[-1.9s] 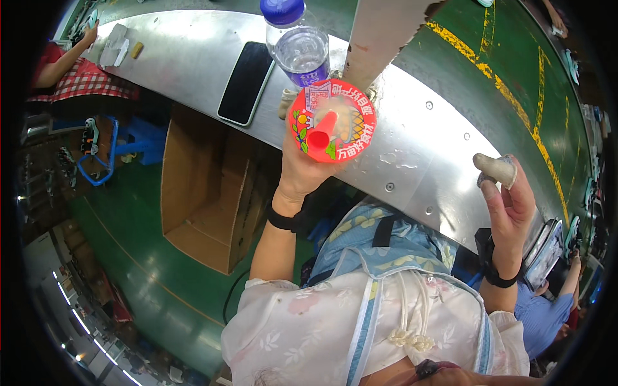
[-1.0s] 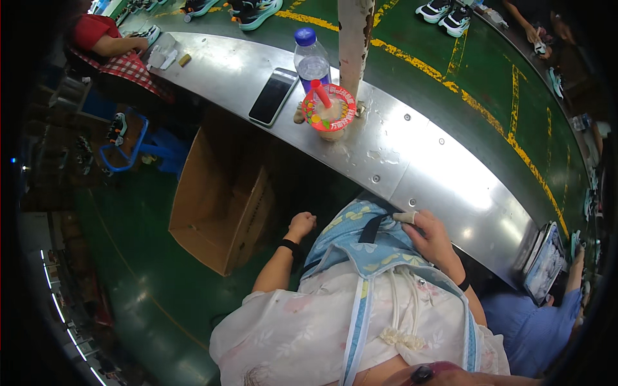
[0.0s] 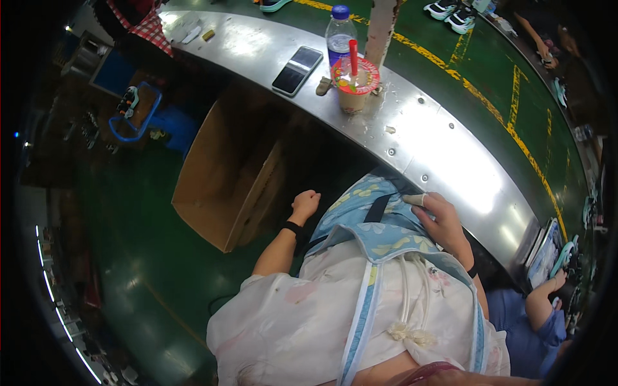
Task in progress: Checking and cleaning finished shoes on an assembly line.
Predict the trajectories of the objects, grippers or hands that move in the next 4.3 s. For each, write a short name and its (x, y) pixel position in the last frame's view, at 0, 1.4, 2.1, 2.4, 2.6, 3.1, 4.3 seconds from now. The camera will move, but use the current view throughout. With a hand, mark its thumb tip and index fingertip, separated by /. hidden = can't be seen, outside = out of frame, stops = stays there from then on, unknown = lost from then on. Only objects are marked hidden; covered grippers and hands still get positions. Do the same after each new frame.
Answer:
left hand: (320, 195)/(317, 201) (347, 174)/(343, 188) (418, 204)/(407, 205) (448, 218)/(432, 217) (417, 213)/(405, 222) (389, 225)/(391, 202) (330, 258)/(322, 251)
right hand: (416, 211)/(410, 199) (419, 228)/(424, 224) (450, 219)/(450, 210) (464, 222)/(465, 212) (446, 243)/(441, 233) (442, 242)/(436, 233) (428, 250)/(421, 244)

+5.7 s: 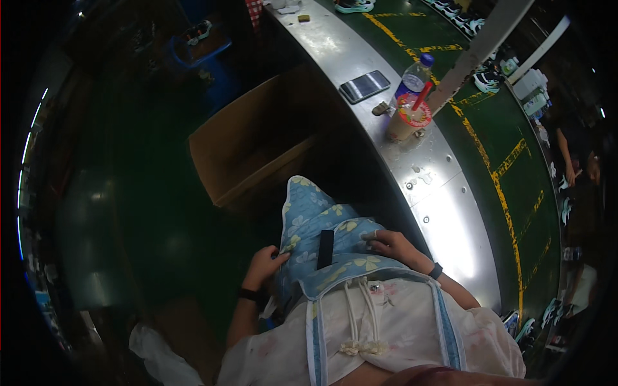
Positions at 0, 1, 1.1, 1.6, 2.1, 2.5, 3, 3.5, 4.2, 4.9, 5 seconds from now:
left hand: (288, 256)/(278, 255) (161, 342)/(167, 344) (175, 323)/(177, 321) (229, 211)/(238, 218) (253, 240)/(255, 243) (253, 204)/(249, 214) (260, 209)/(261, 219) (254, 262)/(257, 264) (266, 306)/(270, 309) (278, 274)/(282, 275) (279, 279)/(283, 281)
right hand: (373, 244)/(366, 237) (300, 296)/(322, 288) (288, 265)/(309, 268) (234, 189)/(235, 201) (303, 202)/(304, 205) (343, 230)/(345, 230) (337, 207)/(341, 212) (337, 172)/(337, 173) (375, 151)/(376, 155) (395, 171)/(395, 173) (394, 172)/(394, 173)

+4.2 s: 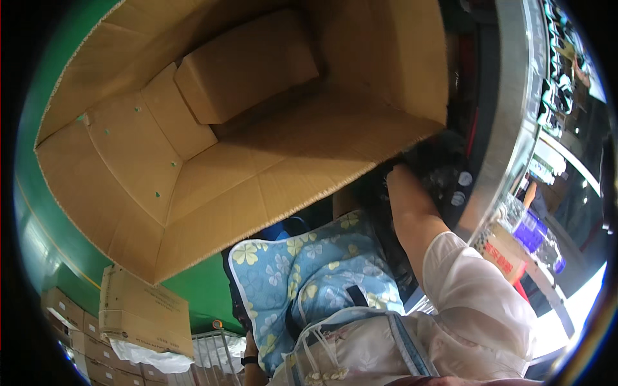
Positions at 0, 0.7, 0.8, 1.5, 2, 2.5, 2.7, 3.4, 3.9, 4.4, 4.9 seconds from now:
white wiping cloth: hidden hidden hidden (373, 187) (456, 273) (452, 256) (452, 243) (488, 203) (464, 237) (455, 250) (471, 232)
left hand: (251, 321)/(253, 319) (254, 290)/(257, 288) (255, 291)/(258, 289) (256, 273)/(257, 265) (306, 279)/(307, 272) (313, 289)/(313, 283) (318, 290)/(318, 283) (308, 287)/(307, 280) (311, 289)/(309, 282) (311, 288)/(310, 280) (319, 290)/(316, 283)
right hand: (384, 120)/(381, 122) (389, 138)/(387, 137) (388, 139)/(386, 139) (376, 196)/(376, 191) (455, 280)/(464, 274) (437, 265)/(467, 253) (437, 255)/(451, 245) (478, 209)/(480, 207) (439, 250)/(462, 233) (418, 272)/(447, 251) (445, 245)/(466, 230)

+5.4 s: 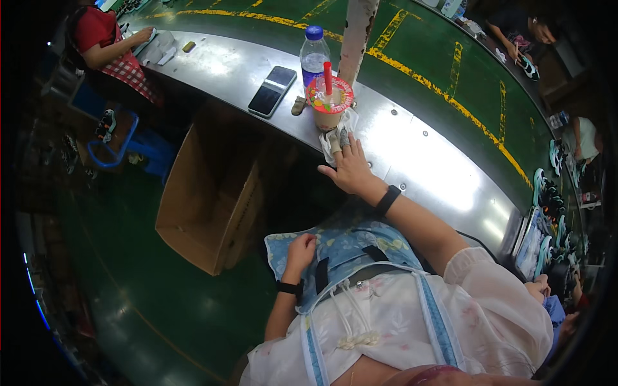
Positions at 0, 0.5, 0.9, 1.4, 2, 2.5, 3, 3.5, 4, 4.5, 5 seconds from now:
white wiping cloth: (338, 133) (392, 151) (366, 115) (408, 132) (431, 155) (372, 141) (410, 174) (368, 123) (376, 137) stops
left hand: (314, 240)/(313, 237) (310, 241)/(310, 239) (311, 244)/(311, 241) (312, 245)/(313, 243) (315, 245)/(315, 243) (316, 248)/(317, 246) (320, 248)/(320, 246) (322, 256)/(320, 253) (354, 233)/(352, 229) (287, 254)/(287, 261) (325, 242)/(324, 248)
right hand: (325, 170)/(337, 138) (370, 180)/(389, 151) (342, 146)/(359, 116) (391, 159)/(407, 132) (402, 180)/(418, 157) (361, 171)/(377, 141) (387, 198)/(409, 170) (353, 148)/(359, 122) (479, 207)/(470, 202) (409, 290)/(405, 296) (403, 305)/(398, 313)

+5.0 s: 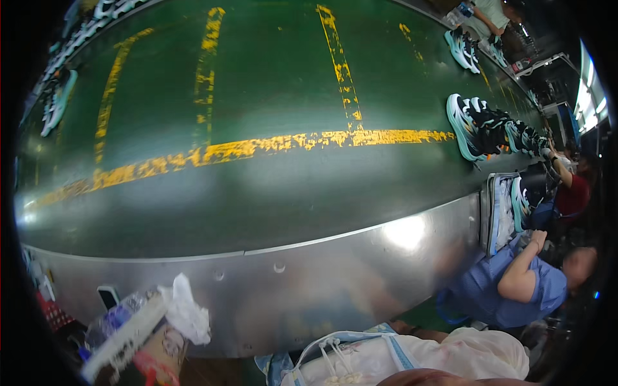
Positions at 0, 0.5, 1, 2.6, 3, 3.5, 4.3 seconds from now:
black and mint sneaker: (468, 127) (468, 127) (468, 127) (468, 127) (468, 127) (468, 127) (455, 232)
black and mint sneaker: (492, 127) (492, 127) (492, 127) (492, 127) (492, 127) (492, 127) (482, 234)
left hand: (273, 322)/(278, 324) (251, 307)/(253, 310) (257, 293)/(256, 291) (486, 353)/(493, 337) (476, 367)/(478, 354) (390, 351)/(390, 349) (394, 344)/(386, 351)
right hand: (384, 322)/(386, 325) (359, 295)/(360, 300) (360, 278)/(358, 279) (476, 290)/(465, 285) (500, 254)/(487, 249) (465, 162)/(470, 138) (462, 252)/(469, 232)

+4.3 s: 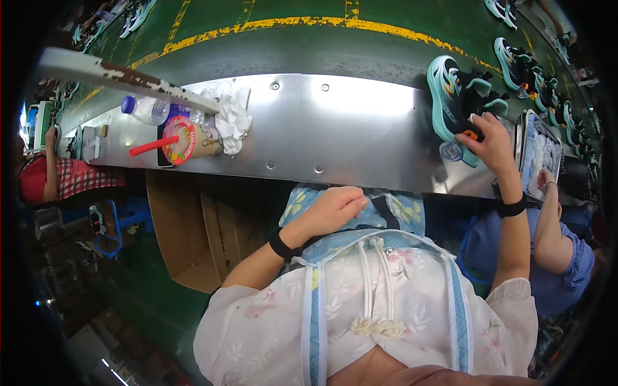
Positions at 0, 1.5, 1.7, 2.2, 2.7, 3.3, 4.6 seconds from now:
white wiping cloth: (232, 120) (231, 114) (279, 102) (371, 118) (338, 95) (328, 116) (263, 115)
black and mint sneaker: (448, 99) (432, 136) stops
black and mint sneaker: (480, 114) (449, 176) (450, 177) (450, 176) (451, 173) (451, 174) (456, 180)
left hand: (364, 201)/(356, 212) (241, 125)/(229, 111) (282, 115)/(281, 107) (400, 133)/(410, 111) (349, 121)/(345, 93) (332, 136)/(338, 110) (276, 127)/(269, 100)
right hand: (461, 137)/(471, 118) (488, 182)/(482, 176) (487, 185)/(481, 180) (483, 190)/(477, 182) (479, 193)/(474, 182) (467, 202)/(463, 189) (463, 209)/(458, 195)

